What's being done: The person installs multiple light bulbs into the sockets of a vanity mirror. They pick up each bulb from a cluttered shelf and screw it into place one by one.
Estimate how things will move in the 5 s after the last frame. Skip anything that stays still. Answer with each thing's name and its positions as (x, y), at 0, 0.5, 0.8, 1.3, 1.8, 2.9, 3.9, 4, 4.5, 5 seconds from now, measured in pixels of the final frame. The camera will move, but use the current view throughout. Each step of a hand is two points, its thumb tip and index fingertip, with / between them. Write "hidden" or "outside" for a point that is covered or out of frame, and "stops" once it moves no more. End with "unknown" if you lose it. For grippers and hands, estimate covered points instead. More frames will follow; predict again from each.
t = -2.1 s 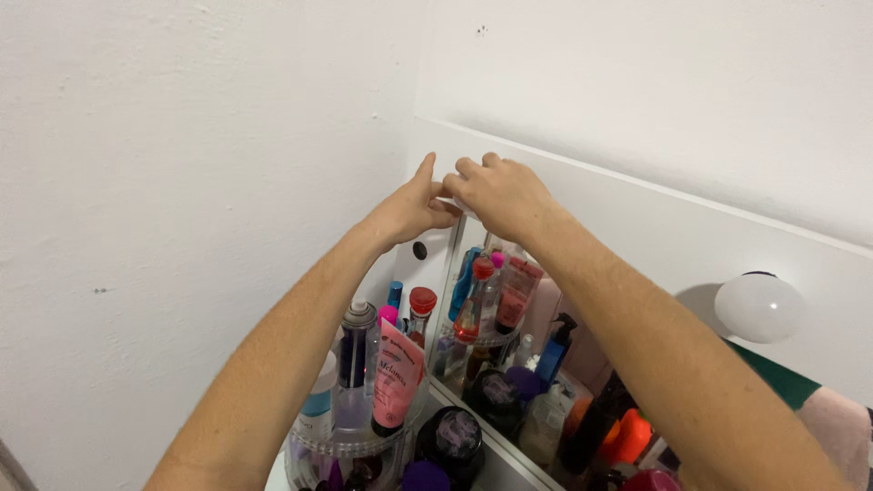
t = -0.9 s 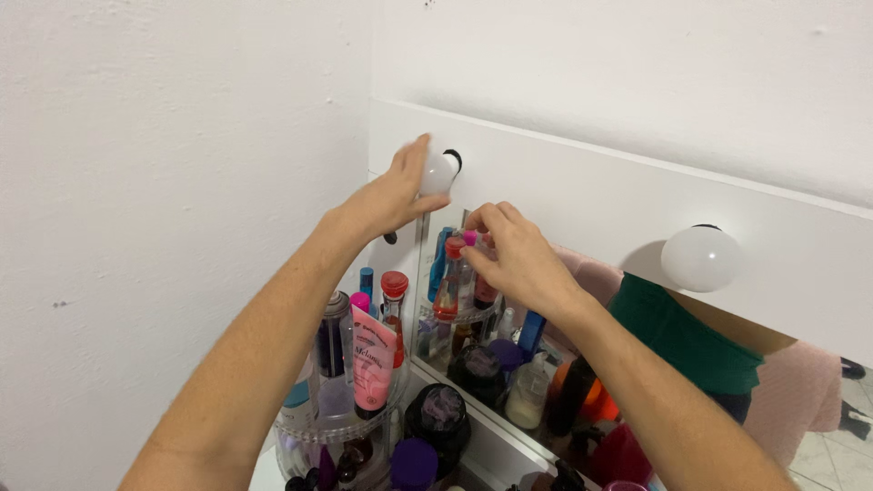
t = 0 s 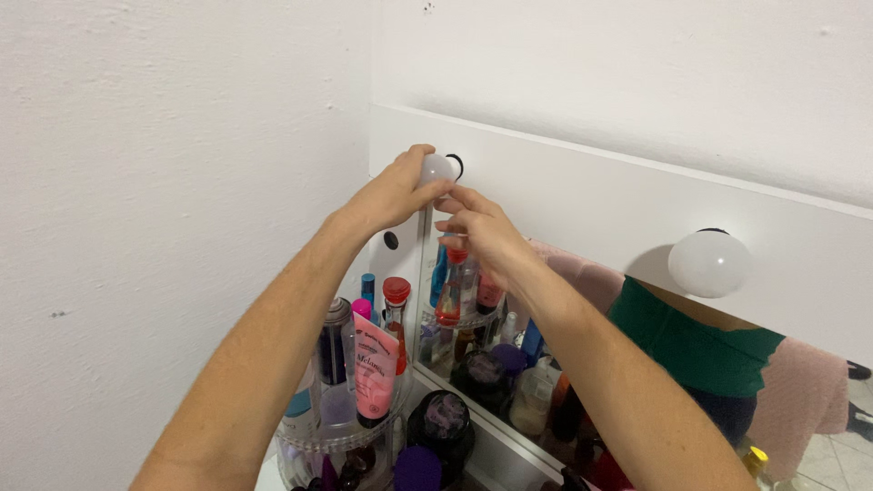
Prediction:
left hand: (448, 183)/(429, 147) (438, 172)/(420, 166) (442, 190)/(438, 153) (441, 193)/(440, 154) (448, 177)/(429, 150) (448, 188)/(431, 144) unknown
right hand: (456, 215)/(451, 187) (459, 214)/(449, 183) (457, 214)/(452, 185) (456, 214)/(453, 181) (451, 218)/(451, 182) (460, 221)/(465, 190) (510, 350)/(498, 314) (545, 437)/(524, 403) outside outside

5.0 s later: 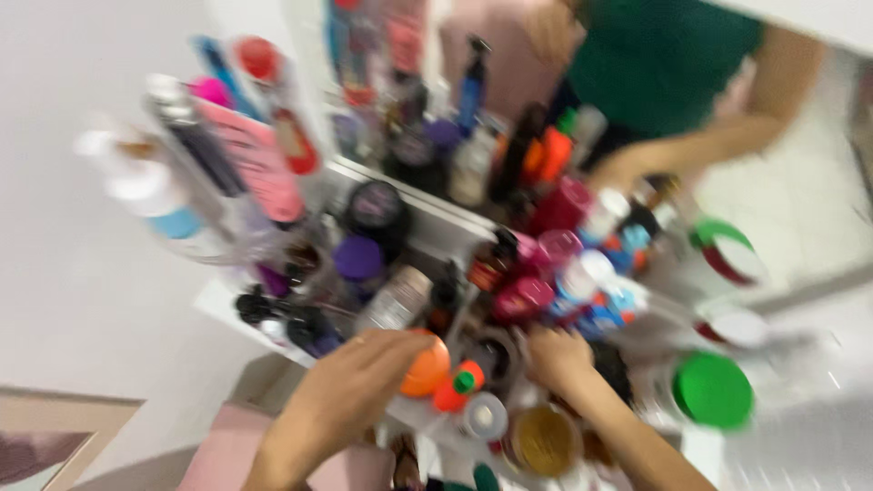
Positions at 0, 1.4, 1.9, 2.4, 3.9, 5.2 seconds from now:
white globe light bulb: hidden (147, 4) (158, 6) (163, 10) (154, 9) (172, 16)
left hand: (402, 373)/(425, 340) (182, 39)/(149, 5) (197, 41)/(165, 9) (195, 20)/(190, 27) (192, 23)/(186, 19) (216, 47)/(178, 4)
right hand: (535, 368)/(538, 339) (232, 167)/(237, 130) (223, 80)/(236, 74) (210, 27)/(216, 21) (205, 28)/(210, 21) (214, 32)/(218, 24)

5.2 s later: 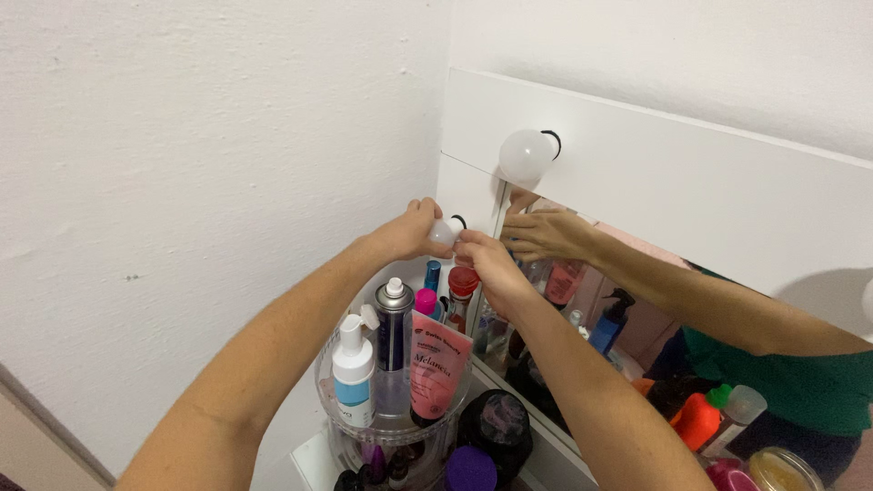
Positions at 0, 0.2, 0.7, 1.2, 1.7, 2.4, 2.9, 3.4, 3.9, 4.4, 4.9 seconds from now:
left hand: (452, 250)/(433, 216) (452, 226)/(440, 238) (451, 224)/(440, 239) (454, 228)/(434, 228) (454, 241)/(431, 230) (453, 233)/(429, 239) (451, 233)/(425, 235) (450, 250)/(425, 231) (454, 254)/(425, 230) (455, 258)/(429, 220) (456, 254)/(423, 237)

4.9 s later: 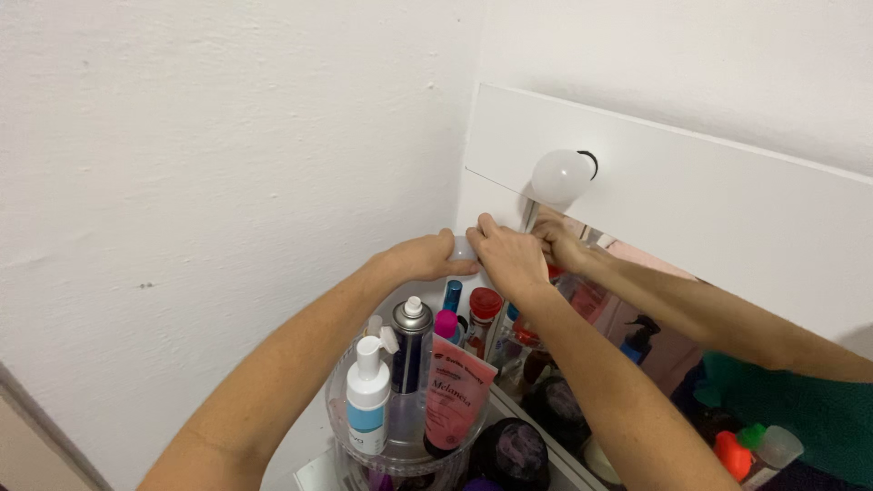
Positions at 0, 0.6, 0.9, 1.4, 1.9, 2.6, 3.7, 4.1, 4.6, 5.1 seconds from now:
left hand: (476, 272)/(442, 253) (472, 277)/(441, 245) (508, 236)/(495, 158) (550, 199)/(540, 147) (544, 198)/(574, 118) outside unknown
right hand: (487, 254)/(479, 237) (480, 255)/(475, 237) (520, 237)/(532, 208) (559, 200)/(570, 138) (616, 238)/(654, 142) outside unknown

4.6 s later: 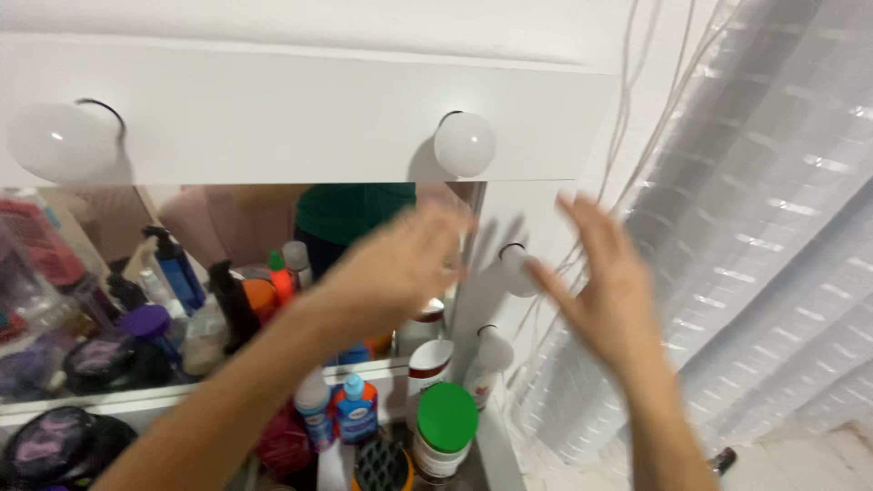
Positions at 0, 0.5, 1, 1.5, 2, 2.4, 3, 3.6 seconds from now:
left hand: (461, 275)/(463, 214) (497, 312)/(518, 256) (485, 337)/(490, 300) (512, 405)/(496, 354) (511, 405)/(498, 351) (443, 411)/(449, 379) outside outside
right hand: (521, 266)/(558, 193) (521, 294)/(539, 250) (515, 342)/(548, 305) (499, 373)/(511, 331) (500, 377)/(514, 330) (495, 401)/(497, 382) outside outside

